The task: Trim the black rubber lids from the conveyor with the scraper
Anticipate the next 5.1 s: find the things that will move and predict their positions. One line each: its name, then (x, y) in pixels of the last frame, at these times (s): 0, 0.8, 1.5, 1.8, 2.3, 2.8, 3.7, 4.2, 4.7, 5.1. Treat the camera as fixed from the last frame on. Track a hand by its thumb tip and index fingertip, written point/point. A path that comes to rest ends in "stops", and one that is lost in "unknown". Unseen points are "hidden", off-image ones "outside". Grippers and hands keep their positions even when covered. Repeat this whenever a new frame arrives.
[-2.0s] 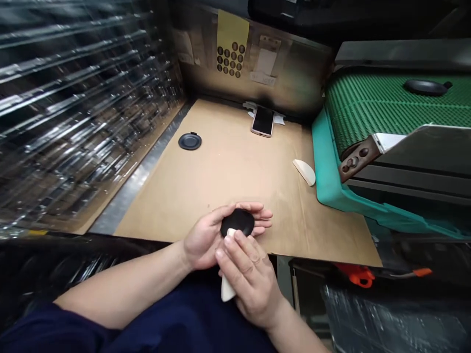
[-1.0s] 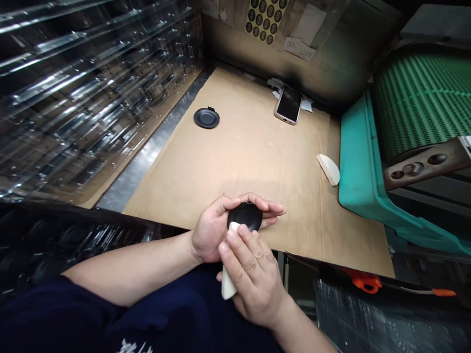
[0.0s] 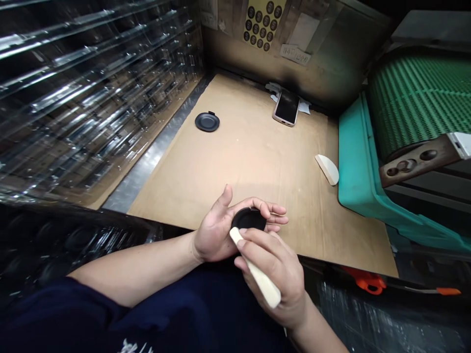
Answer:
black round rubber lid: (248, 221) (244, 220) (249, 223) (248, 221) (249, 219) (249, 223) (246, 215) (259, 214) (248, 217) (250, 221)
white scraper: (256, 269) (273, 248) (281, 249) (276, 258) (260, 275) (271, 259) (231, 265) (229, 252) (244, 274) (287, 254)
left hand: (229, 182)/(267, 219) (247, 198)/(260, 210) (252, 201)/(276, 204) (251, 199)/(278, 201) (247, 192)/(272, 205) (253, 202)/(279, 205) (232, 183)/(270, 207) (239, 187)/(273, 212) (249, 196)/(273, 200) (247, 195)/(274, 205)
right hand: (249, 261)/(244, 241) (257, 249)/(257, 231) (268, 241)/(268, 226) (266, 247)/(263, 231) (253, 267)/(251, 250) (266, 251)/(256, 229) (230, 263)/(232, 235) (218, 269)/(224, 230) (257, 268)/(240, 242) (271, 253)/(277, 228)

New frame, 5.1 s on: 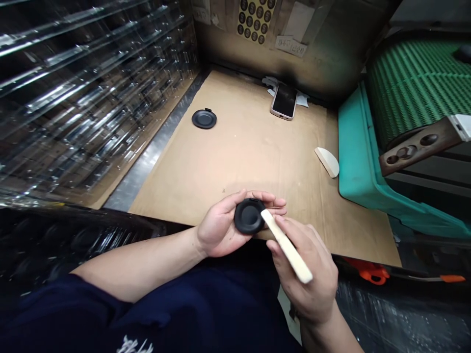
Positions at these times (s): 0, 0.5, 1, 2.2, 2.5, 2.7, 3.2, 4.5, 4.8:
white scraper: (287, 246) (275, 235) (274, 240) (281, 241) (280, 238) (280, 240) (307, 256) (259, 263) (256, 263)
left hand: (246, 190)/(274, 199) (253, 196)/(276, 199) (256, 198)/(281, 203) (254, 199)/(279, 198) (255, 200)/(279, 200) (256, 200)/(279, 199) (248, 191)/(281, 194) (244, 191)/(265, 197) (244, 188)/(265, 202)
right hand: (271, 247)/(276, 221) (275, 236)/(265, 214) (276, 239)/(265, 216) (276, 241)/(272, 219) (275, 240)/(270, 216) (274, 240)/(269, 218) (290, 252)/(293, 231) (256, 256)/(259, 235) (252, 256)/(251, 235)

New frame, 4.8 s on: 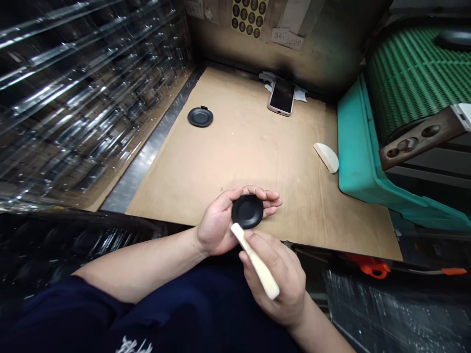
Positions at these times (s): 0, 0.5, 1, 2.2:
black round rubber lid: (247, 211) (250, 211) (246, 216) (255, 218)
white scraper: (255, 262) (252, 250) (287, 274) (307, 212)
left hand: (243, 186)/(263, 200) (238, 182)/(266, 205) (230, 176)/(273, 199) (258, 239)/(264, 174)
right hand: (252, 254)/(250, 233) (251, 251)/(245, 229) (274, 266)/(270, 248) (296, 208)/(296, 200)

